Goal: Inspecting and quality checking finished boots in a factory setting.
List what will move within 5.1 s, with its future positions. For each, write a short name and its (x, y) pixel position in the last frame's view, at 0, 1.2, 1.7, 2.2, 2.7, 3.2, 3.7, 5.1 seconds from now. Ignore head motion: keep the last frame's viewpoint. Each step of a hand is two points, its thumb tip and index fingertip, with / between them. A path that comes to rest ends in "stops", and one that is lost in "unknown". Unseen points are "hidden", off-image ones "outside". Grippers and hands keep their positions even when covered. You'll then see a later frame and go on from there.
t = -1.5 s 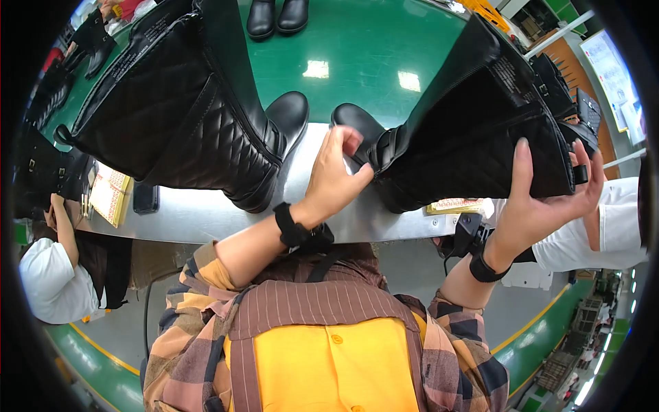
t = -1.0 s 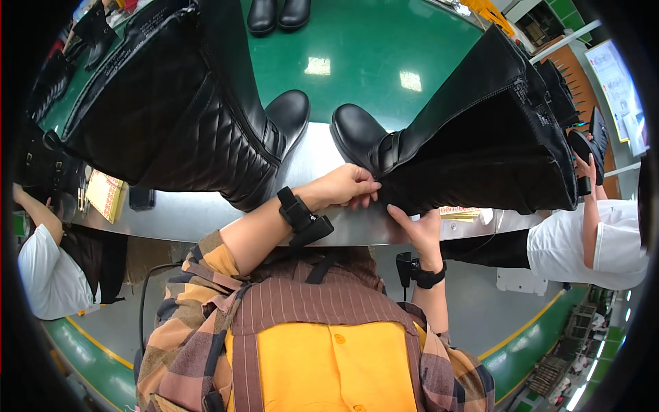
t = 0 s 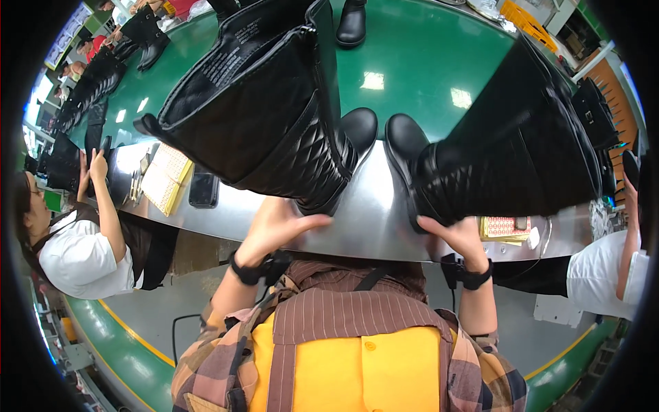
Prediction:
tall black quilted boot: (278, 124) (256, 140) (252, 143) (309, 176) (295, 177) (299, 179) (300, 179) (316, 178)
tall black quilted boot: (494, 154) (500, 168) (474, 156) (454, 175) stops
small metal thread snips: hidden hidden (544, 195) (544, 195) (545, 190) (462, 186) (436, 178) (420, 194)
left hand: (329, 218)/(312, 183) (347, 182)/(360, 162) (324, 188)/(325, 167) (340, 205)/(344, 189) (348, 204)/(349, 190) (349, 206)/(350, 195) (351, 208)/(353, 196) (352, 217)/(358, 196)
right hand: (422, 220)/(430, 198) (416, 198)/(417, 174) (442, 195)/(421, 192) (497, 220)/(489, 222) (546, 196)/(552, 193) (480, 191)/(480, 186) (446, 186)/(458, 183) (427, 206)/(437, 203)

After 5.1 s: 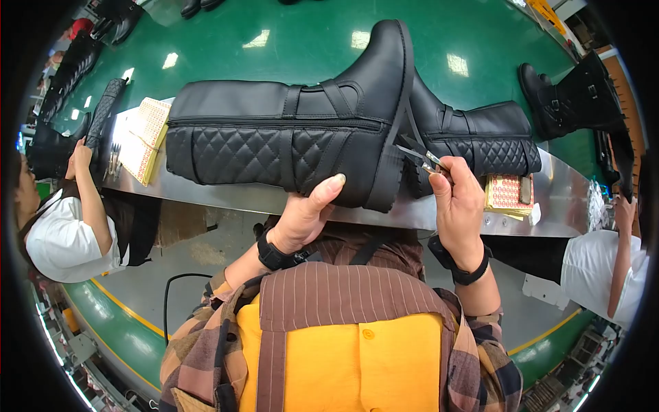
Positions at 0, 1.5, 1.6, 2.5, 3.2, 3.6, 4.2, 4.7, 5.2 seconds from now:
tall black quilted boot: (293, 134) (261, 130) (244, 128) (229, 124) (271, 62) (210, 79) (449, 39) (445, 108) outside
tall black quilted boot: (463, 139) (463, 139) (463, 139) (475, 133) (415, 64) (247, 148) (518, 136) (419, 26) outside
small metal thread snips: (422, 158) (575, 171) (565, 171) (547, 174) stops
left hand: (338, 180)/(346, 156) (311, 196)/(312, 166) (304, 188)/(302, 160) (310, 162)/(301, 141) (321, 169)/(310, 151) (335, 189)/(326, 153) (365, 60)/(351, 26) (328, 56)/(362, 57) (292, 49)/(323, 40)
right hand: (428, 171)/(439, 168) (574, 180)/(580, 180) (563, 177)/(569, 176) (476, 166)/(492, 163) (386, 123)/(391, 113) (405, 68)/(381, 59) (441, 78)/(413, 64) (437, 84)/(409, 72) (447, 74)/(419, 62)

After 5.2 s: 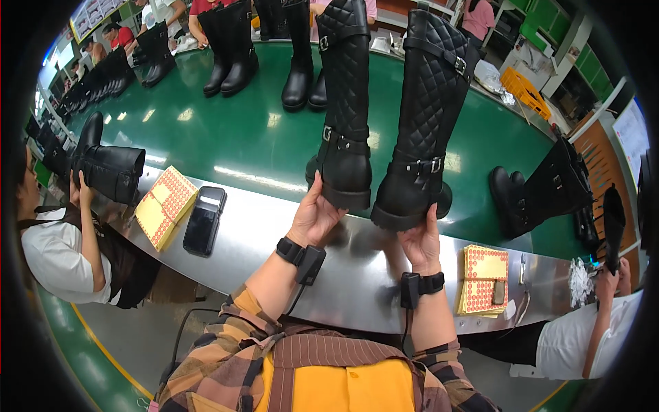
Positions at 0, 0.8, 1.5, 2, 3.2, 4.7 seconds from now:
tall black quilted boot: (343, 108) (362, 114) (378, 142) (470, 226) (416, 76) (416, 76)
tall black quilted boot: (424, 124) (433, 121) (418, 154) (454, 295) (381, 61) (381, 61)
tall black quilted boot: (541, 194) (541, 194) (541, 194) (541, 194) (541, 194) (471, 237)
tall black quilted boot: hidden hidden hidden hidden (503, 165) (557, 221)
left hand: (315, 173)/(341, 168) (321, 178)/(333, 170) (331, 185)/(363, 185) (384, 237)/(403, 247) (362, 223)/(372, 226) (422, 302)/(418, 217)
right hand: (436, 205)/(415, 193) (440, 205)/(421, 193) (416, 217)/(432, 190) (441, 284)/(428, 241) (378, 143)/(389, 137) (517, 259)/(548, 251)

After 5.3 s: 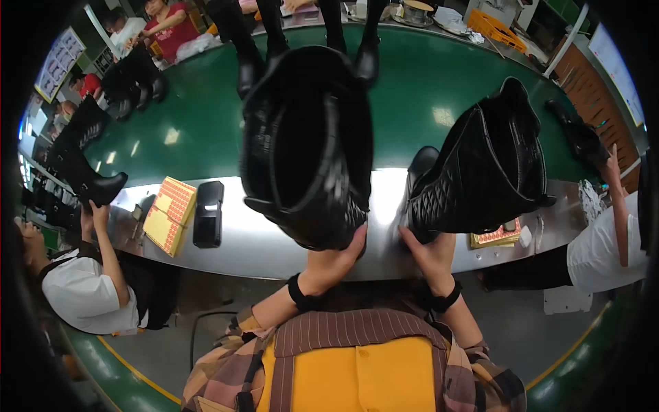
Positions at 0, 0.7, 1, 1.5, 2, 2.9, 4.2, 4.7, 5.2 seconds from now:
tall black quilted boot: (309, 154) (311, 144) (337, 162) (285, 153) (286, 155) (285, 159) (285, 159) (291, 166) (291, 178)
tall black quilted boot: (476, 175) (499, 169) (499, 169) (499, 169) (499, 169) (501, 174) (501, 172) (496, 175) (476, 178)
left hand: (361, 233)/(353, 211) (298, 217)/(208, 157) (340, 261)/(319, 269) (341, 239)/(312, 205) (345, 243)/(333, 223) (425, 226)/(418, 222) (443, 239)/(451, 237) (331, 261)/(320, 224) (344, 216)/(354, 198)
right hand: (407, 235)/(432, 206) (419, 249)/(425, 249) (378, 235)/(382, 228) (357, 230)/(363, 235) (406, 183)/(392, 232) (439, 233)/(445, 221) (439, 238)/(447, 225) (438, 242)/(445, 221) (444, 208)/(429, 199)

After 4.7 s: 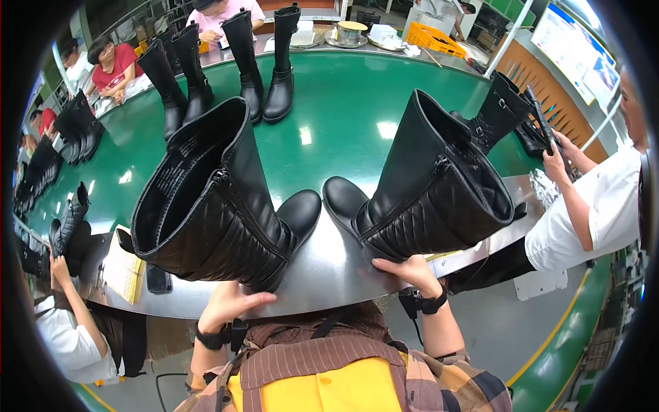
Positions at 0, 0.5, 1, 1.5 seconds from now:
tall black quilted boot: (221, 211) (221, 223) (225, 229) (192, 230)
tall black quilted boot: (427, 191) (403, 198) (392, 208) (423, 203)
left hand: (272, 298)/(257, 263) (272, 256)/(282, 236) (274, 259)/(294, 241) (282, 259)/(283, 235)
right hand: (376, 265)/(383, 243) (374, 233)/(359, 225) (371, 246)/(347, 238) (356, 246)/(348, 228)

